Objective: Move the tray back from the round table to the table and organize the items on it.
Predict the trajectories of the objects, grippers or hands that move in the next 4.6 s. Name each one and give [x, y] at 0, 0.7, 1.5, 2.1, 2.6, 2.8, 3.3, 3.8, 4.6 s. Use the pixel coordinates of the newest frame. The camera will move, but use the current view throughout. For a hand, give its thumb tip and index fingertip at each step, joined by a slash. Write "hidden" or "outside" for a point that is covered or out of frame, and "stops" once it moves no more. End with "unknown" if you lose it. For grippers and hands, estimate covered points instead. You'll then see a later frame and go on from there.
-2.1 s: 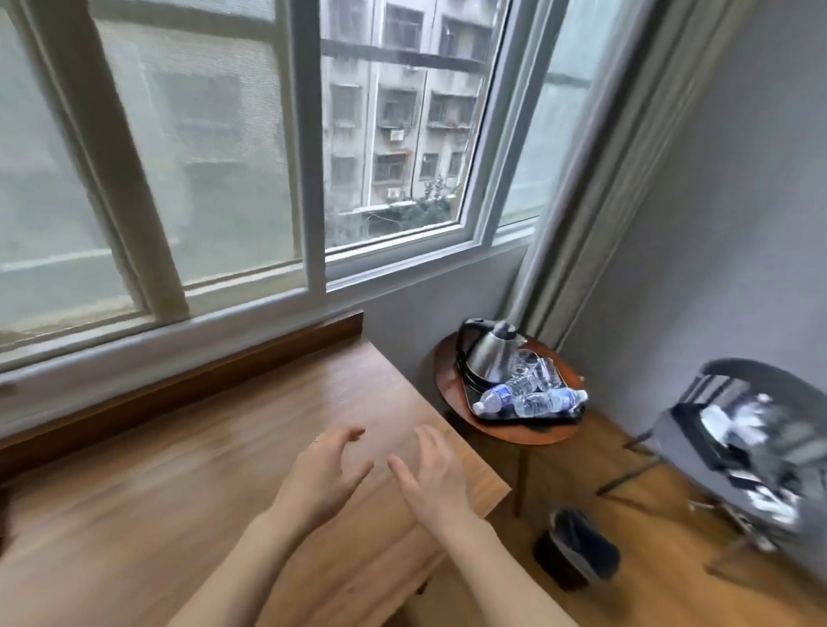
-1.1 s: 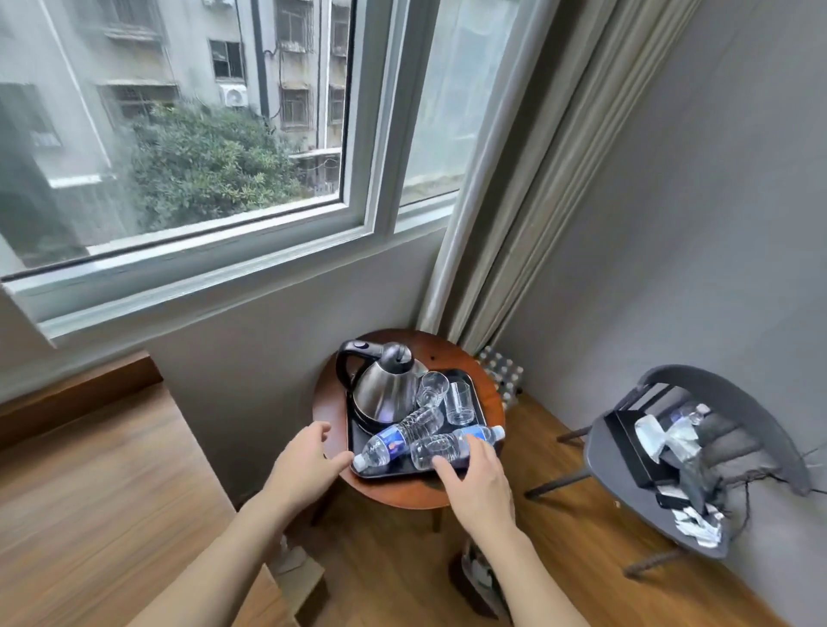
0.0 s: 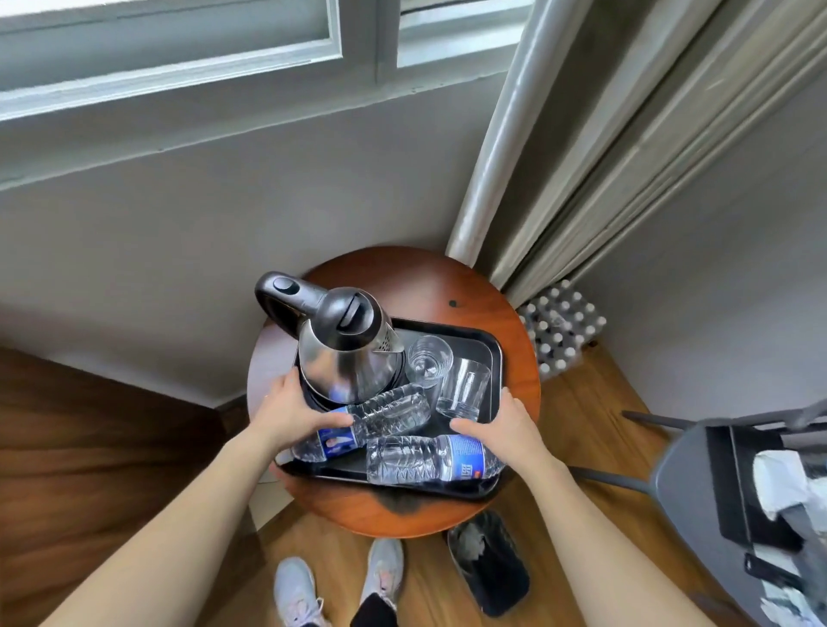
black tray: [392, 408] [392, 410] [303, 414] outside hidden hidden hidden hidden hidden
steel electric kettle: [346, 348] [338, 355] [191, 332] outside hidden hidden hidden hidden hidden
clear drinking glass: [428, 362] [423, 364] [343, 324] outside hidden hidden hidden hidden hidden
clear drinking glass: [464, 388] [461, 390] [420, 353] outside outside hidden hidden hidden hidden
water bottle with blue label: [433, 459] [430, 463] [383, 475] outside outside outside hidden hidden hidden
water bottle with blue label: [362, 424] [355, 431] [249, 452] outside hidden hidden hidden hidden hidden
left hand: [357, 422]/[317, 376] [349, 423]/[309, 396] [196, 462]/[152, 406] unknown
right hand: [445, 419]/[504, 388] [438, 422]/[499, 393] [381, 407]/[464, 351] outside unknown

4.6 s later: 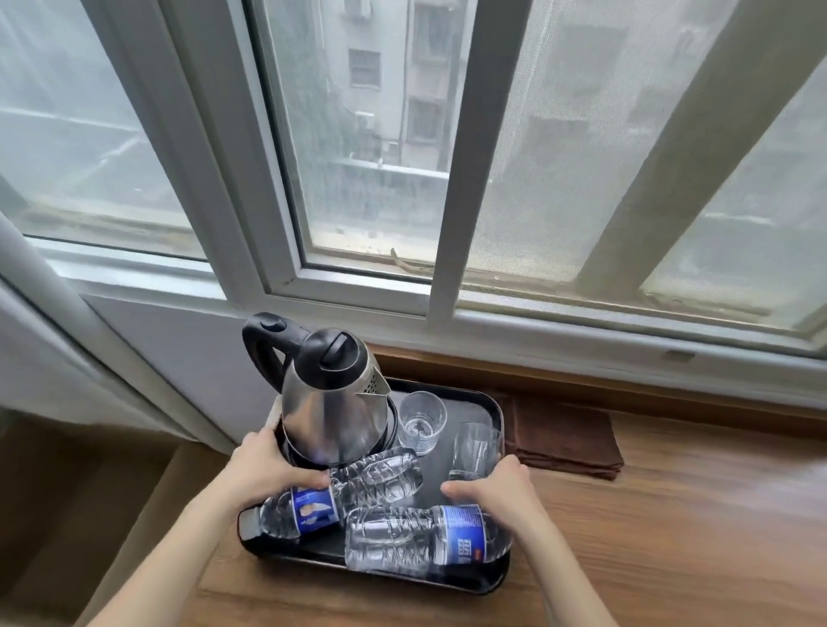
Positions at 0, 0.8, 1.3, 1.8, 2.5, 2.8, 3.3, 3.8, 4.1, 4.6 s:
clear drinking glass: [420, 421] [416, 417] [409, 428] [423, 419] [427, 412] [426, 412] [426, 411] [431, 410] [437, 401] [450, 409]
clear drinking glass: [473, 452] [466, 450] [464, 459] [470, 455] [477, 432] [492, 408] [466, 408] [471, 404] [477, 401] hidden
water bottle with blue label: [336, 494] [336, 484] [318, 486] stops
left hand: [326, 485]/[299, 427] [330, 466]/[290, 389] [387, 502]/[379, 458] [449, 450]/[438, 395] [436, 432]/[426, 375] [426, 428]/[425, 376] [428, 426]/[422, 371] [435, 426]/[425, 371] [446, 418]/[422, 363] [445, 429]/[422, 368]
right hand: [439, 486]/[494, 467] [429, 487]/[486, 466] [443, 483]/[506, 446] [454, 475]/[491, 443] [466, 453]/[492, 420] [478, 423]/[494, 388] [456, 419]/[467, 387] [454, 433]/[475, 375] [436, 464]/[459, 398] [454, 440]/[461, 398]

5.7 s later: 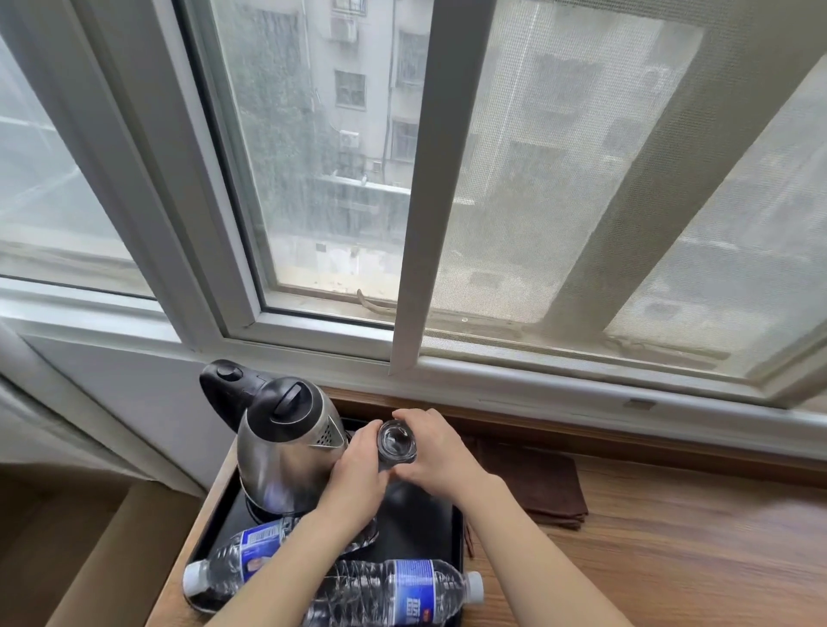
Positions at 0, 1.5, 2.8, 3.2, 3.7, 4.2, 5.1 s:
water bottle with blue label: [392, 593] [392, 593] [419, 565] [441, 543] [433, 549] [421, 566] [440, 561]
water bottle with blue label: [267, 549] [267, 549] [267, 549] [267, 549] [267, 549] [267, 549] [305, 541]
left hand: [388, 470]/[385, 423] [390, 476]/[367, 418] [426, 597]/[431, 534] [463, 572]/[449, 497] [447, 574]/[432, 501] [423, 593]/[420, 516] [287, 585]/[280, 526]
right hand: [396, 465]/[396, 412] [425, 475]/[429, 410] [455, 525]/[506, 469] [432, 557]/[449, 499] [419, 566]/[441, 501] [407, 576]/[432, 507] outside/[371, 574]

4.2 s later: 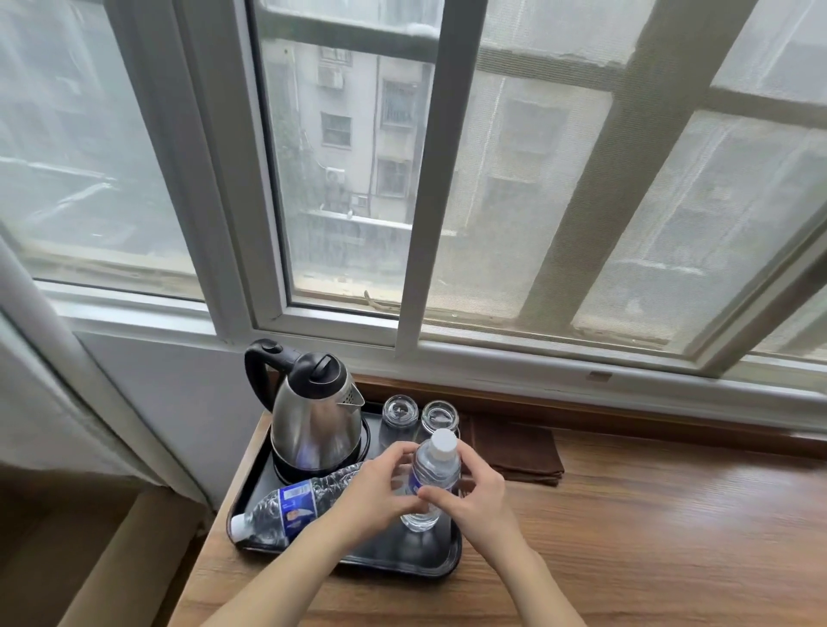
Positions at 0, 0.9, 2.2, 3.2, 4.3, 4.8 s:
water bottle with blue label: [430, 480] [445, 472] stops
water bottle with blue label: [300, 507] [327, 495] [373, 476] [385, 486] [387, 469] [389, 455]
left hand: [431, 508]/[426, 453] [320, 513]/[312, 470] [366, 473]/[370, 427] [393, 494]/[388, 448] [387, 522]/[386, 472] [391, 523]/[386, 473]
right hand: [419, 495]/[436, 442] [365, 515]/[395, 474] [356, 484]/[375, 449] [393, 514]/[419, 474] [427, 497]/[453, 465] [426, 495]/[451, 463]

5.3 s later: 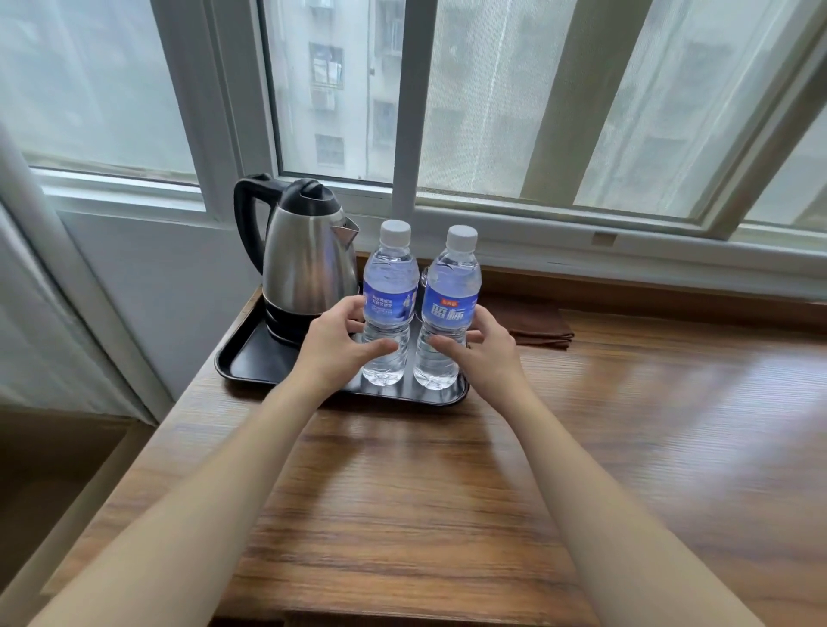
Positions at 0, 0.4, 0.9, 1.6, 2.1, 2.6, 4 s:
left hand: [398, 346]/[378, 303] [402, 358]/[384, 320] [391, 364]/[387, 322] [399, 359]/[380, 326] [401, 358]/[378, 329] [404, 360]/[376, 331] [406, 358]/[378, 316]
right hand: [430, 337]/[446, 312] [436, 354]/[448, 325] stops

